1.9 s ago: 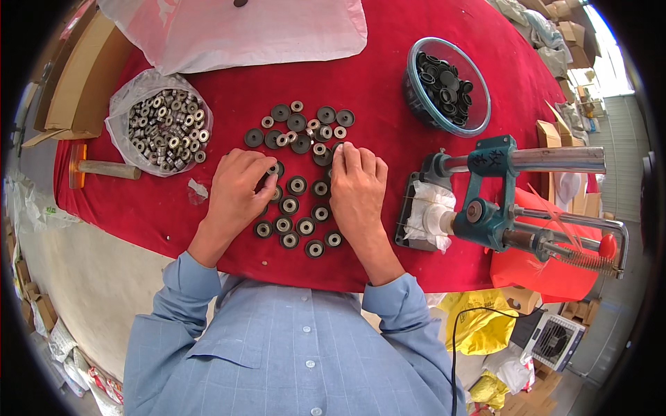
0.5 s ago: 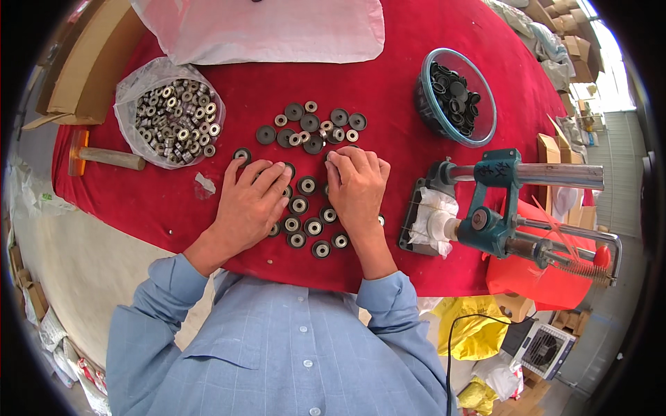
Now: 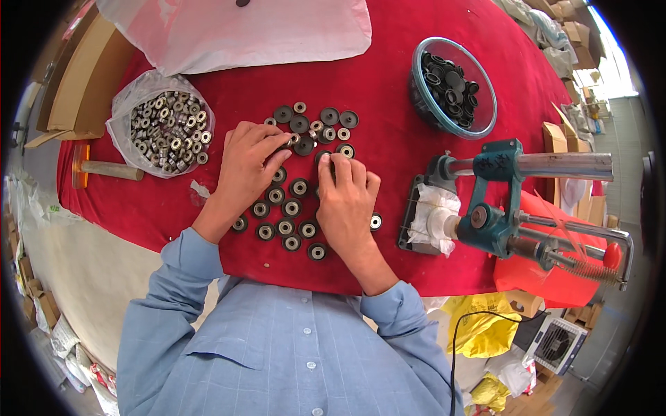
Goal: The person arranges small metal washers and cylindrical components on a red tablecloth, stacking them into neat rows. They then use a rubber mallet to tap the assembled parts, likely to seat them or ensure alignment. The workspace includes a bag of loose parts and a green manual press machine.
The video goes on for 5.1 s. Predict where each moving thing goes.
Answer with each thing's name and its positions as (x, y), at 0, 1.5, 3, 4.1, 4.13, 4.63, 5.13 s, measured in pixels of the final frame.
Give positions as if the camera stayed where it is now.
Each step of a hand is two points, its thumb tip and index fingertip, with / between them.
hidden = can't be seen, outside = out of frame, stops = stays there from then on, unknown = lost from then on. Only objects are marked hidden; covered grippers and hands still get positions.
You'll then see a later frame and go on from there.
left hand: (283, 155)/(286, 136) (261, 158)/(264, 140) (273, 134)/(273, 121) (277, 155)/(277, 148) (277, 155)/(277, 148) (265, 153)/(265, 145) (277, 160)/(281, 152)
right hand: (329, 181)/(328, 156) (317, 142)/(317, 134) (332, 140)/(333, 125) (352, 122)/(353, 117) (352, 122)/(352, 117) (351, 137)/(348, 118) (352, 138)/(354, 127)

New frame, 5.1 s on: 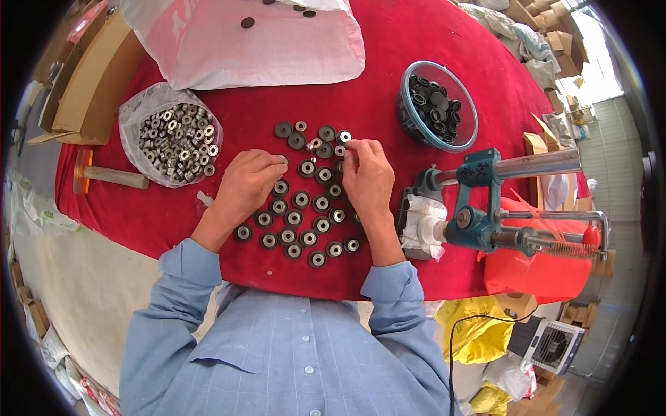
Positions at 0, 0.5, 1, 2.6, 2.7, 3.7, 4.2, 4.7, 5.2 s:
left hand: (279, 176)/(283, 168) (271, 183)/(280, 168) (268, 192)/(279, 173) (284, 139)/(288, 128) (285, 140)/(289, 129) (291, 146)/(292, 137) (282, 156)/(291, 138) (285, 158)/(292, 137) (286, 162)/(291, 138)
right hand: (346, 156)/(348, 146) (337, 156)/(344, 147) (331, 137)/(335, 129) (335, 154)/(338, 144) (332, 156)/(335, 145) (325, 178)/(319, 157) stops

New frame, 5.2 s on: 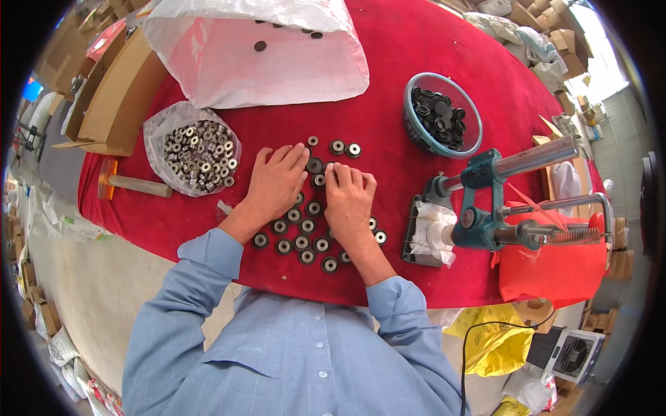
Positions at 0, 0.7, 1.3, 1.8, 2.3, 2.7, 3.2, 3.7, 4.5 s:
black wheel with metal bearing: (330, 264) (330, 264) (330, 264) (330, 264) (330, 264) (307, 255) (301, 249) stops
left hand: (302, 173)/(306, 151) (279, 137)/(283, 121) (312, 156)/(313, 146) (306, 173)/(315, 164) (287, 203)/(270, 157) (294, 252)/(254, 190) (286, 225)/(254, 167) (301, 200)/(284, 152) (286, 219)/(269, 164)
right hand: (334, 187)/(331, 165) (384, 219)/(378, 198) (374, 251)/(369, 237) (374, 251)/(370, 237) (348, 267)/(392, 230) (317, 262)/(367, 207) (342, 199)/(368, 158) (356, 170)/(355, 145) (330, 251)/(373, 206)

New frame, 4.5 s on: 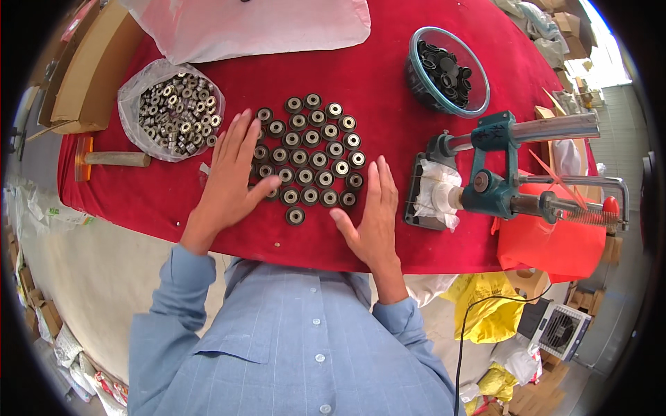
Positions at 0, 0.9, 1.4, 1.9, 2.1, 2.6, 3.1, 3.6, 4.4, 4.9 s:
orange mallet with wooden handle: (102, 158) (102, 158) (102, 158) (101, 165) (92, 190) (285, 156) (411, 124) (345, 103) (365, 125) (392, 155)
black wheel with metal bearing: (296, 215) (296, 215) (286, 206) (277, 199) (277, 199) (277, 199) hidden hidden hidden hidden
left hand: (276, 181)/(255, 120) (254, 199)/(243, 177) (159, 158)/(149, 159) (100, 151)/(98, 162) (89, 185)/(94, 179) (274, 212)/(257, 165) (287, 181)/(260, 131) (287, 184)/(261, 134) (291, 182)/(276, 133) (287, 182)/(278, 135)
right hand: (325, 214)/(373, 164) (301, 222)/(331, 170) (282, 221)/(315, 165) (264, 212)/(302, 152) (265, 224)/(293, 165) (302, 236)/(319, 176) (400, 188)/(430, 145) (368, 164)/(377, 116) (380, 175)/(388, 133) (394, 196)/(413, 161)

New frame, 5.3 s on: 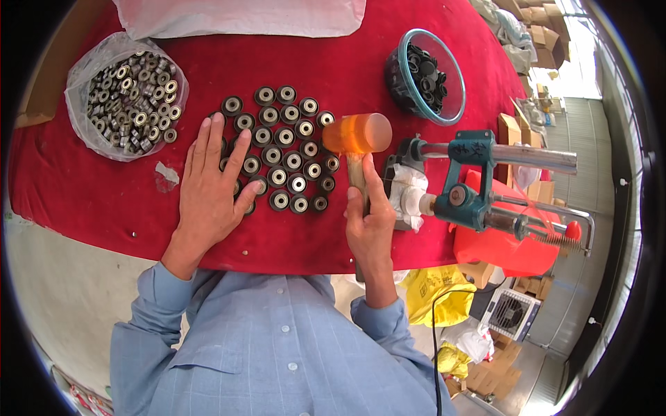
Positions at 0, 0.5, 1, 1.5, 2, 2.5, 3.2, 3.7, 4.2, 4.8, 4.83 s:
orange mallet with wooden handle: (356, 156) (403, 192) (396, 209) (381, 220) (370, 220) (375, 184) (333, 139) (328, 90) (278, 94) (311, 123) (322, 126)
right hand: (357, 193)/(371, 156) (386, 224)/(410, 189) (380, 244)/(402, 211) (371, 256)/(384, 228) (362, 257)/(380, 223) (367, 224)/(382, 188) (346, 187)/(356, 146) (341, 147)/(350, 101) (308, 140)/(312, 95) (328, 176)/(335, 130) (336, 178)/(347, 132)

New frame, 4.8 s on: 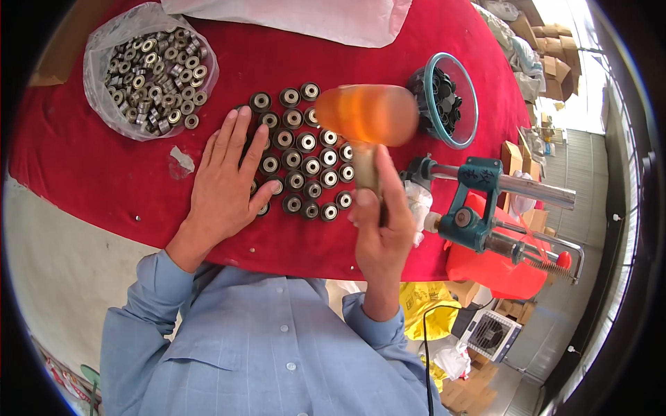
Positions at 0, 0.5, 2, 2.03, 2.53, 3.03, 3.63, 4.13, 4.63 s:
orange mallet with wooden handle: (364, 141) (364, 193) (359, 225) (355, 222) (327, 188) (350, 147) (327, 108) (315, 108) (335, 123)
right hand: (357, 190)/(375, 147) (358, 235)/(374, 201) (346, 265)/(368, 231) (341, 259)/(358, 225) (336, 224)/(347, 189) (345, 195)/(358, 156) (333, 153)/(342, 116) (323, 162)/(330, 119) (339, 179)/(350, 133)

